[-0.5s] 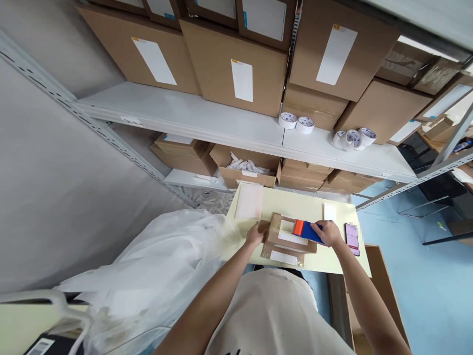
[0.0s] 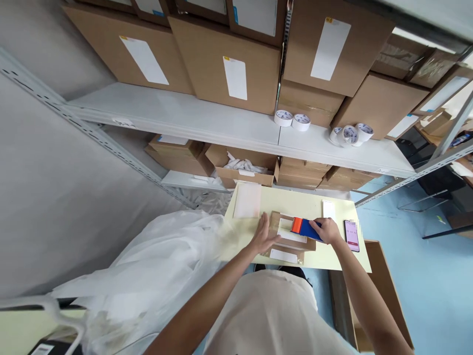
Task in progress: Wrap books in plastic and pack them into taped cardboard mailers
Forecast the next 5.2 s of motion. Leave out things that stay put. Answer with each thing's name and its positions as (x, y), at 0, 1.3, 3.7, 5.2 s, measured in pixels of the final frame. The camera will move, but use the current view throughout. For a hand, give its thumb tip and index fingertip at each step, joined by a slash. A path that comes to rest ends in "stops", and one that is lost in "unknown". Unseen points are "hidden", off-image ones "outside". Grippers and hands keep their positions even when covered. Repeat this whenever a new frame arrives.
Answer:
small cardboard box with white labels: (289, 239) (285, 226) (288, 229) (290, 223)
blue and orange tape dispenser: (306, 229) (323, 233) (331, 246) (331, 246)
left hand: (285, 240)/(272, 210) (311, 247)/(310, 220) (271, 220)/(267, 216) (282, 238)/(268, 218)
right hand: (310, 219)/(312, 227) (326, 230)/(322, 230) (313, 226)/(312, 222) (298, 240)/(304, 220)

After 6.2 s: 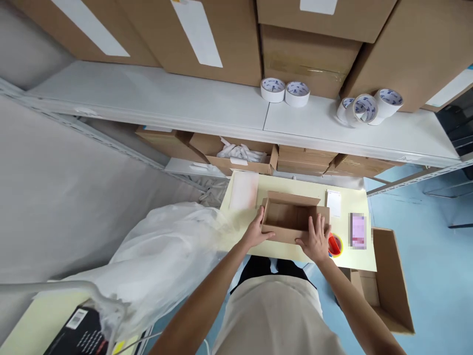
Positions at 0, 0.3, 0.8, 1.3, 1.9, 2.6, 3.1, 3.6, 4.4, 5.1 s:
small cardboard box with white labels: (291, 217) (291, 221) (285, 221) (287, 221) (289, 220) (286, 225) (287, 219) (287, 220) (282, 222) (279, 224)
book wrapped in white plastic: (244, 190) (244, 190) (243, 192) (245, 194) (260, 184) (287, 217) (283, 212) (283, 212) (283, 212) hidden
left hand: (273, 234)/(263, 206) (262, 230)/(260, 212) (240, 203)/(231, 195) (235, 208)/(236, 198) (232, 199)/(236, 187) (272, 215)/(283, 211) (250, 223)/(237, 208) (268, 244)/(268, 224) (262, 221)/(260, 209) (267, 226)/(273, 210)
right hand: (295, 238)/(309, 216) (259, 251)/(254, 224) (258, 245)/(252, 223) (257, 245)/(253, 223) (304, 234)/(320, 219) (303, 237)/(317, 218) (318, 228)/(327, 212) (311, 245)/(307, 224) (303, 216)/(311, 198) (300, 228)/(297, 219)

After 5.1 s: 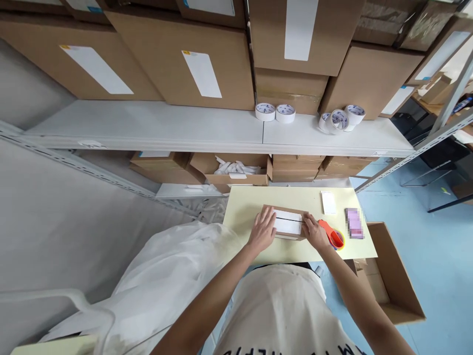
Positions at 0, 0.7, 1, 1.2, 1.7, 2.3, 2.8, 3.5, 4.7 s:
blue and orange tape dispenser: (332, 235) (327, 232) (328, 215) (304, 218) (297, 219) (297, 220) (302, 220) (301, 223) (318, 216)
left hand: (274, 227)/(277, 213) (281, 238)/(283, 219) (283, 238)/(284, 219) (286, 243)/(285, 221) (277, 211)/(281, 213) (278, 214)/(281, 215) (267, 214)/(266, 216) (258, 219)/(254, 214) (274, 236)/(273, 207)
right hand: (304, 224)/(300, 218) (324, 239)/(327, 240) (329, 215)/(330, 224) (308, 205)/(317, 219) (296, 207)/(311, 216) (297, 208)/(312, 218) (300, 210)/(315, 220) (299, 213)/(309, 224) (317, 211)/(328, 219)

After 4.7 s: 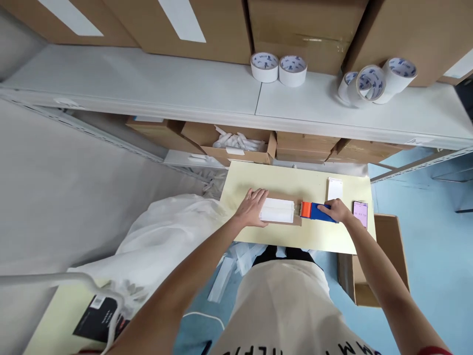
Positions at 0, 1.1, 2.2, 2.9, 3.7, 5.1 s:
blue and orange tape dispenser: (317, 211) (322, 209) (335, 224) (335, 224) (335, 224) (330, 235)
left hand: (266, 223)/(269, 193) (301, 226)/(303, 209) (250, 205)/(252, 200) (252, 219)/(248, 206) (254, 212)/(248, 199) (334, 219)/(325, 221)
right hand: (317, 205)/(328, 215) (321, 209)/(328, 212) (293, 225)/(300, 203) (286, 219)/(292, 209) (292, 226)/(298, 213) (331, 245)/(330, 246)

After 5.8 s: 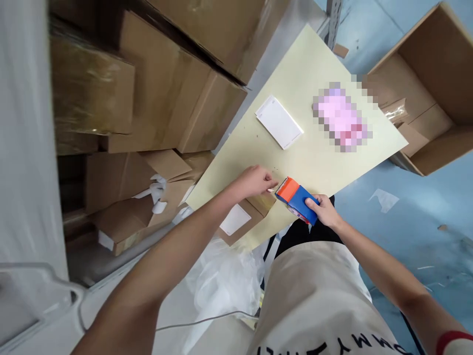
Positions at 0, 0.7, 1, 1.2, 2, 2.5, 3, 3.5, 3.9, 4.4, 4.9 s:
small cardboard box with white labels: (242, 214) (240, 213) (240, 215) (238, 215) (243, 208) (246, 206) (226, 212) (225, 213) (223, 212) (237, 210) (238, 208)
blue and orange tape dispenser: (297, 200) (288, 222) (287, 225) (285, 228) (256, 184) (309, 227) (258, 185) (262, 186) (283, 219) (248, 177) (291, 206)
left hand: (278, 183)/(269, 193) (259, 192)/(254, 197) (262, 221)/(265, 208) (256, 227)/(260, 208) (231, 180)/(225, 174) (229, 179)/(224, 176) (234, 204)/(215, 187) (240, 201)/(222, 183) (235, 198)/(215, 181) (235, 192)/(213, 174) (233, 189)/(211, 172)
right hand: (304, 200)/(305, 211) (291, 218)/(293, 232) (291, 220)/(291, 232) (290, 218)/(288, 229) (262, 190)/(250, 167) (323, 231)/(300, 206) (263, 188)/(253, 168) (275, 190)/(256, 172) (293, 223)/(282, 201) (257, 177)/(241, 168) (299, 209)/(282, 191)

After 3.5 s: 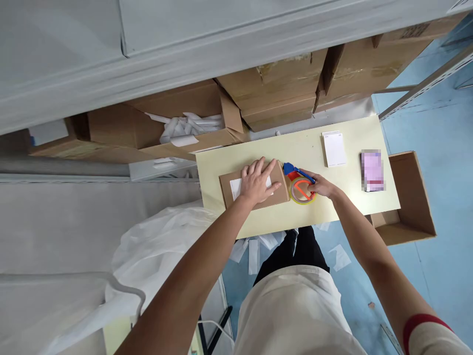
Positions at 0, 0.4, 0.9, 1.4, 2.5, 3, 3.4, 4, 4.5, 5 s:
small cardboard box with white labels: (253, 186) (253, 185) (268, 189) (268, 189) (257, 190) stops
blue and orange tape dispenser: (299, 182) (298, 218) (296, 169) (313, 209) (310, 212) (294, 232) (284, 246) (277, 233) outside outside
left hand: (279, 182)/(274, 161) (278, 178)/(271, 156) (284, 173)/(276, 150) (284, 170)/(276, 148) (279, 186)/(267, 165) (271, 184)/(259, 163) (278, 275)/(274, 250) (272, 260)/(256, 219) outside outside
right hand: (308, 190)/(298, 171) (305, 227)/(300, 204) (304, 173)/(292, 161) (319, 215)/(307, 196) (318, 219)/(306, 196) (300, 236)/(289, 214) (302, 267)/(297, 267) (292, 271)/(300, 251) (264, 16)/outside outside

